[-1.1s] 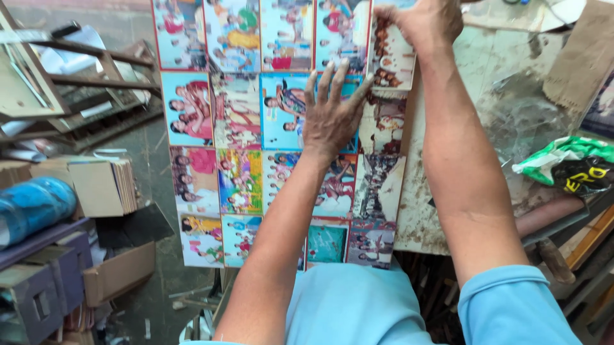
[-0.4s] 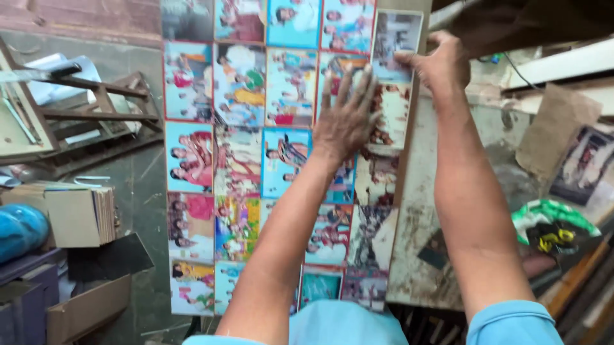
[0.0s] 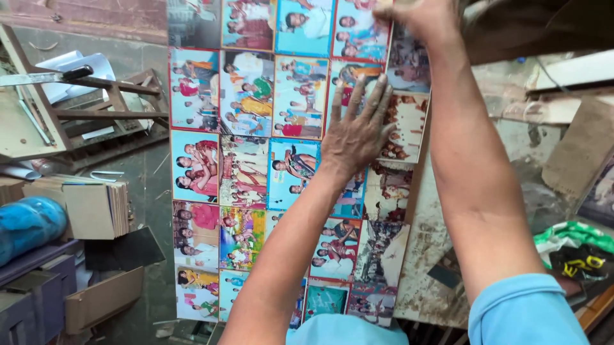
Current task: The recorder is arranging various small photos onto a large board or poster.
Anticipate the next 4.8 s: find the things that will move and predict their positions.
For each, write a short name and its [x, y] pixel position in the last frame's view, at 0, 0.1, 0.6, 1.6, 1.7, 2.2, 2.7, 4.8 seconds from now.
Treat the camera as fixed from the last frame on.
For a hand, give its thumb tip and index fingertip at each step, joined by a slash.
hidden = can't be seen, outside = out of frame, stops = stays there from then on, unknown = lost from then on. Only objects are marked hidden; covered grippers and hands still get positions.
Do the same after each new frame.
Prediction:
large board covered with photos: [293, 175] [293, 175] [293, 175] [293, 175] [293, 175] [293, 175] [259, 161] [34, 321]
left hand: [393, 126]/[387, 87] [393, 126]/[387, 87] [394, 124]/[386, 85] [394, 126]/[389, 86] [395, 125]/[389, 85] [371, 139]/[364, 105] [219, 310]/[173, 321] outside
right hand: [378, 12]/outside [380, 9]/[415, 4] outside unknown

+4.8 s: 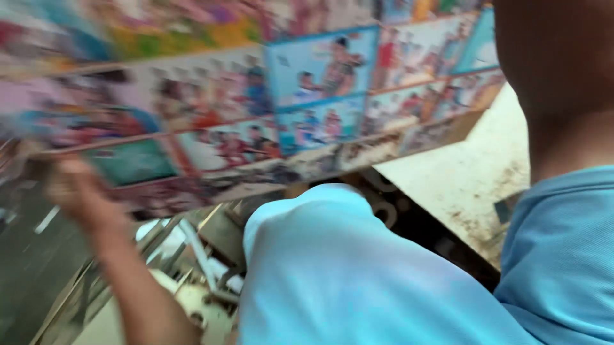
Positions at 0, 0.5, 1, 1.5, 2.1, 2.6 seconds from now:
large board covered with photos: [317, 67] [295, 18] [415, 4] [350, 70] [379, 104] [359, 123]
left hand: [68, 159]/[89, 187] [261, 137]/[263, 127] [280, 70]/[268, 60] [254, 75]/[242, 56] [279, 79]/[273, 55] [255, 115]/[249, 95]

